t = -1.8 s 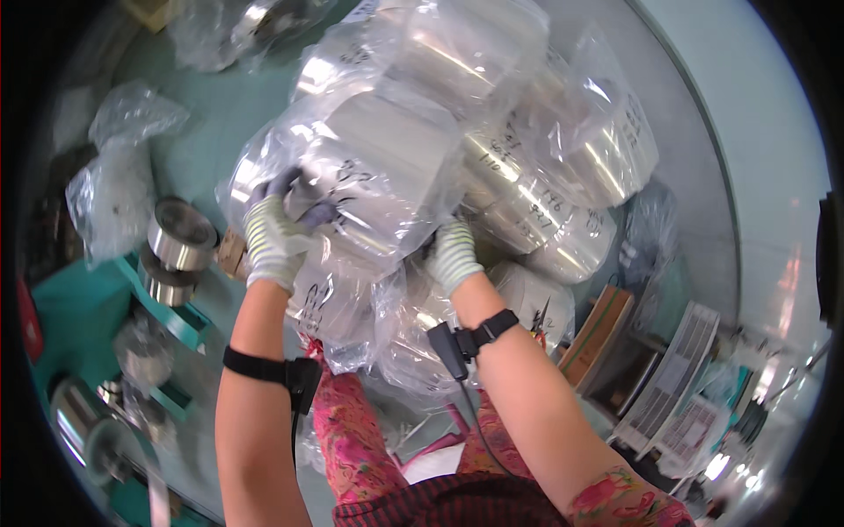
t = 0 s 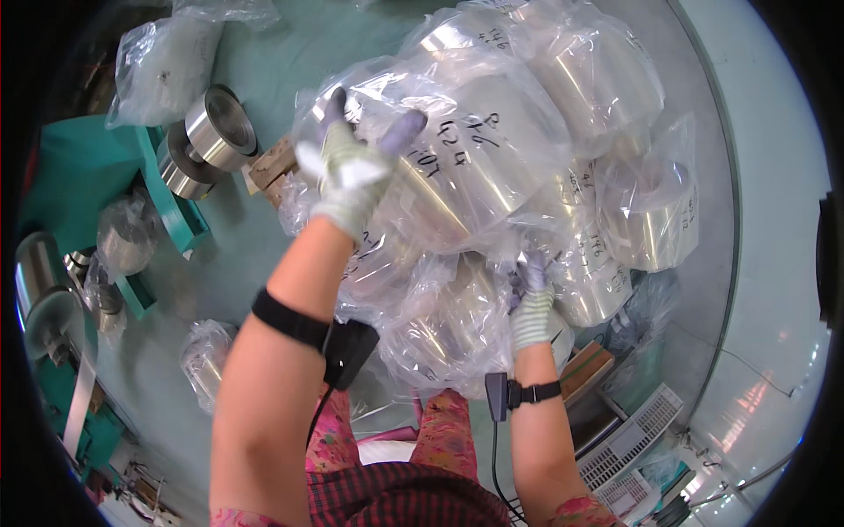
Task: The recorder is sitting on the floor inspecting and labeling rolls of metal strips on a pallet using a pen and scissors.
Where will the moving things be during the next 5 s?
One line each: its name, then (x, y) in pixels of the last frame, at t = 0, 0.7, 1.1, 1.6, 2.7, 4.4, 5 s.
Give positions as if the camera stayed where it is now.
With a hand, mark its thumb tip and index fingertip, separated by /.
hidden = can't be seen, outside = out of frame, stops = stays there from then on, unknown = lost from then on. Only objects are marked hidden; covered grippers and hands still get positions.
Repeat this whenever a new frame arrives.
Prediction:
clear plastic bag marked 424: (468, 165) (492, 204) (481, 178) (444, 140) (442, 110) (452, 127) (452, 127)
black marker pen: hidden hidden (568, 280) (513, 174) (482, 103) (430, 212) (422, 196)
piece of white tape: (359, 171) hidden hidden hidden hidden hidden (354, 380)
left hand: (413, 129)/(358, 99) (476, 340)/(484, 318) (501, 278)/(485, 254) (431, 217)/(417, 192) (393, 155)/(398, 140) (380, 331)/(372, 323) (370, 337)/(367, 329)
right hand: (548, 259)/(535, 263) (615, 310)/(584, 300) (540, 292)/(535, 262) (476, 156)/(476, 153) (472, 127)/(476, 94) (437, 202)/(430, 188) (443, 192)/(438, 183)

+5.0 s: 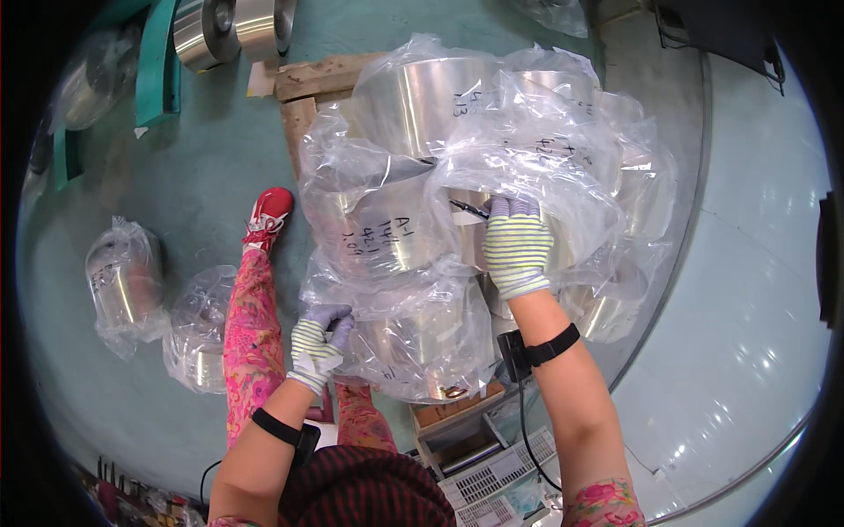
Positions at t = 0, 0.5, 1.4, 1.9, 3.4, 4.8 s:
scissors with red and yellow handles: (454, 391) (454, 391) hidden hidden (499, 390) (589, 263)
piece of white tape: (318, 364) (335, 360) (418, 243) (406, 272) (432, 285) (442, 322)
left hand: (349, 321)/(346, 311) (357, 318)/(354, 306) (471, 226)/(461, 232) (448, 248)/(429, 234) (473, 246)/(461, 235) (499, 293)/(485, 299)
right hand: (495, 217)/(495, 207) (497, 222)/(496, 206) (499, 284)/(509, 266) (525, 280)/(542, 269) (490, 393)/(505, 372) (563, 272)/(587, 239)

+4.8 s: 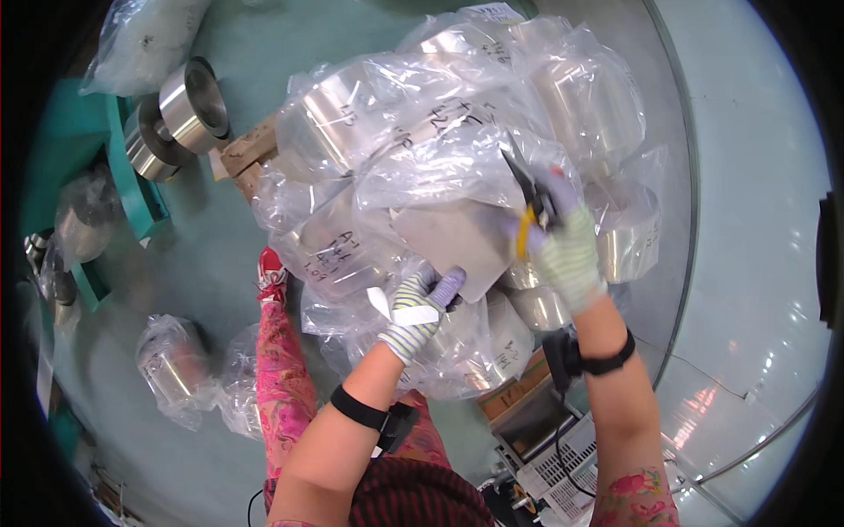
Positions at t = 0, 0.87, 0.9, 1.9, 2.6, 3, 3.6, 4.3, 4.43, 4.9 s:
scissors with red and yellow handles: (533, 204) (504, 307) (504, 307) (498, 305) (492, 285) (484, 277) (471, 260) (460, 245) (465, 272) (447, 336)
black marker pen: hidden hidden hidden hidden (494, 272) (480, 256) (469, 242) (454, 231) (460, 235) (482, 249)
short silver metal strip: hidden hidden hidden (427, 247) (431, 250) (433, 251) (433, 250) (426, 247) (425, 273) hidden
piece of white tape: (415, 316) (401, 323) (400, 323) (391, 306) (388, 307) (389, 307) (357, 278) (354, 286) (349, 308) (374, 312)
left hand: (461, 270)/(457, 280) (454, 282)/(445, 290) (456, 282)/(448, 291) (447, 256)/(446, 277) (449, 256)/(445, 281) (452, 258)/(451, 280) (414, 224)/(415, 245) (410, 236)/(410, 247) (401, 254)/(404, 270) (393, 298)/(387, 302)
right hand: (512, 224)/(524, 178) (493, 315)/(483, 311) (494, 316)/(484, 312) (499, 326)/(492, 284) (476, 297)/(476, 289) (482, 272)/(474, 287) (458, 261)/(461, 268) (439, 261)/(450, 261) (451, 298)/(456, 280) (397, 358)/(426, 319)

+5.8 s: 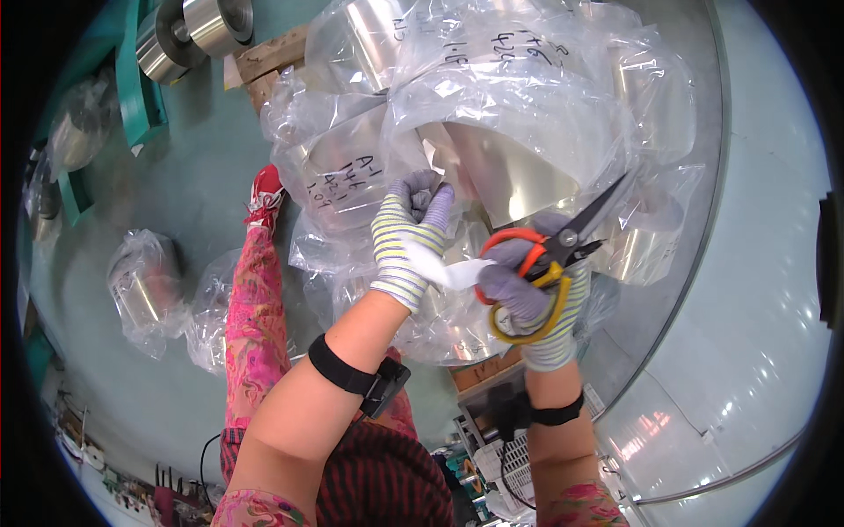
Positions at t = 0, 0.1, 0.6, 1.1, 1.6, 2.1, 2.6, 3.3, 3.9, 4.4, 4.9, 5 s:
clear plastic bag marked 424: (512, 86) (512, 86) (512, 86) (512, 86) (512, 86) (512, 86) (512, 86) (512, 86) (512, 86) (512, 86) (504, 155) (499, 168)
scissors with red and yellow handles: (549, 257) (504, 272) (533, 271) (487, 186) (504, 182) (467, 159) (489, 160) (540, 179) (532, 117) (655, 189) (584, 256) (569, 279)
black marker pen: (580, 253) (524, 263) hidden hidden hidden hidden hidden hidden hidden hidden hidden hidden
short silver metal strip: hidden hidden hidden (414, 182) (421, 160) (411, 163) (419, 163) (481, 140) (433, 130) (385, 153) (398, 246) (401, 261)
piece of white tape: (455, 273) (425, 287) hidden hidden hidden hidden hidden hidden hidden (473, 147) (473, 147) hidden
left hand: (450, 192)/(435, 181) (451, 202)/(436, 191) (447, 198)/(410, 200) (422, 183)/(390, 173) (423, 174)/(399, 151) (415, 168)/(415, 136) (399, 168)/(421, 142) (477, 150)/(487, 113) (467, 151)/(407, 108) (422, 167)/(367, 127) (405, 245)/(400, 206) (397, 270)/(404, 234)
right hand: (485, 278)/(528, 225) (446, 292)/(493, 240) (493, 265)/(535, 236) (478, 189)/(493, 156) (478, 177)/(508, 151) (465, 176)/(487, 138) (470, 174)/(497, 138) (508, 169)/(539, 149) (510, 121)/(551, 106) (582, 150)/(648, 138) (567, 254)/(596, 236) (552, 280)/(576, 263)

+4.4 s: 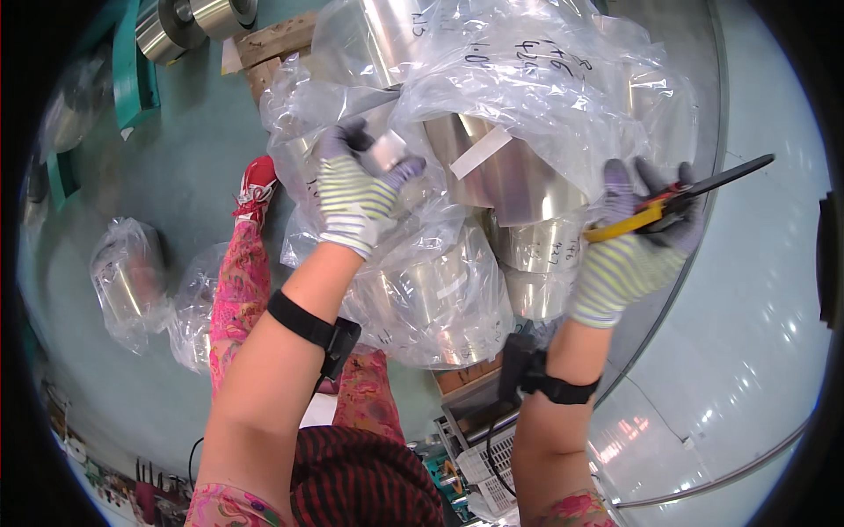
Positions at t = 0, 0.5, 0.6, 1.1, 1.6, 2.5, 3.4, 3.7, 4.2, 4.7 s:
clear plastic bag marked 424: (530, 86) (512, 162) (502, 174) (480, 329) stops
scissors with red and yellow handles: (666, 207) (579, 264) (561, 285) (479, 361) (472, 350) (477, 357) stops
black marker pen: hidden hidden hidden hidden hidden (457, 420) (429, 488) (424, 488) (416, 496) (410, 498)
short silver metal strip: (385, 152) (392, 248) (394, 263) (401, 327) (408, 382) (411, 430) (401, 476) (394, 475) stops
left hand: (424, 168)/(368, 122) (400, 248)/(398, 207) (390, 272)/(398, 236) (438, 327)/(428, 288) (430, 341)/(427, 349) (438, 419)/(440, 403) (387, 473)/(379, 471) (378, 472)/(370, 471) (378, 463)/(382, 458) (365, 462)/(372, 468)
right hand: (596, 163)/(659, 155) (562, 261)/(591, 243) (543, 285)/(568, 269) (469, 355)/(486, 351) (464, 352)/(479, 346) (448, 419)/(456, 408) (424, 481)/(416, 475) (416, 480)/(411, 477) (404, 484)/(409, 482) (398, 488)/(400, 486)

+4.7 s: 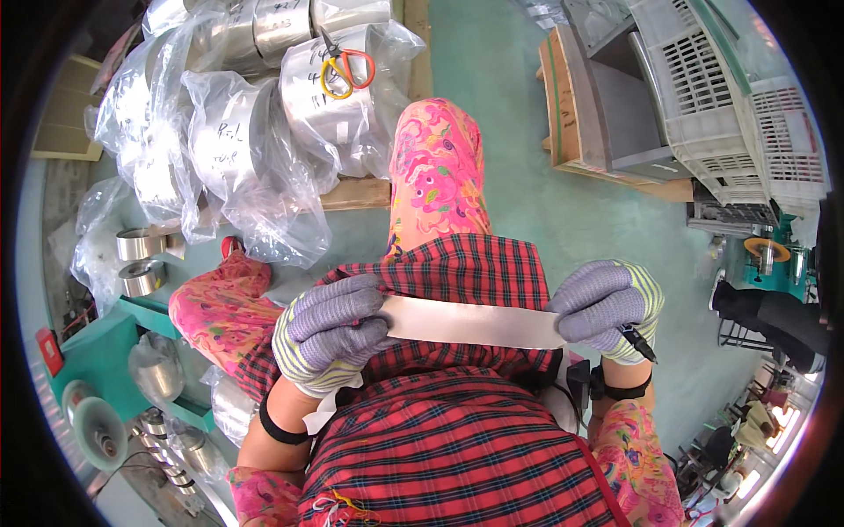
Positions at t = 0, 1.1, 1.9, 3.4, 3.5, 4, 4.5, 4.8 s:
black marker pen: (634, 340) (580, 293) (514, 179) hidden hidden (531, 208) (518, 204) (511, 208)
short silver metal strip: (470, 324) (443, 322) (426, 286) (420, 274) (430, 284) (413, 255) (423, 256) (423, 254)
left hand: (394, 338)/(379, 332) (388, 361)/(362, 353) (399, 356)/(394, 357) (371, 282)/(404, 266) (387, 286)/(415, 255) (425, 230)/(419, 223) (441, 224)/(431, 229) (445, 220)/(432, 227)
right hand: (562, 341)/(569, 331) (528, 309)/(524, 298) (462, 209)/(464, 195) (477, 257)/(476, 250) (477, 261)/(472, 256) (513, 199)/(510, 147) (458, 193)/(450, 192) (456, 195)/(466, 199)

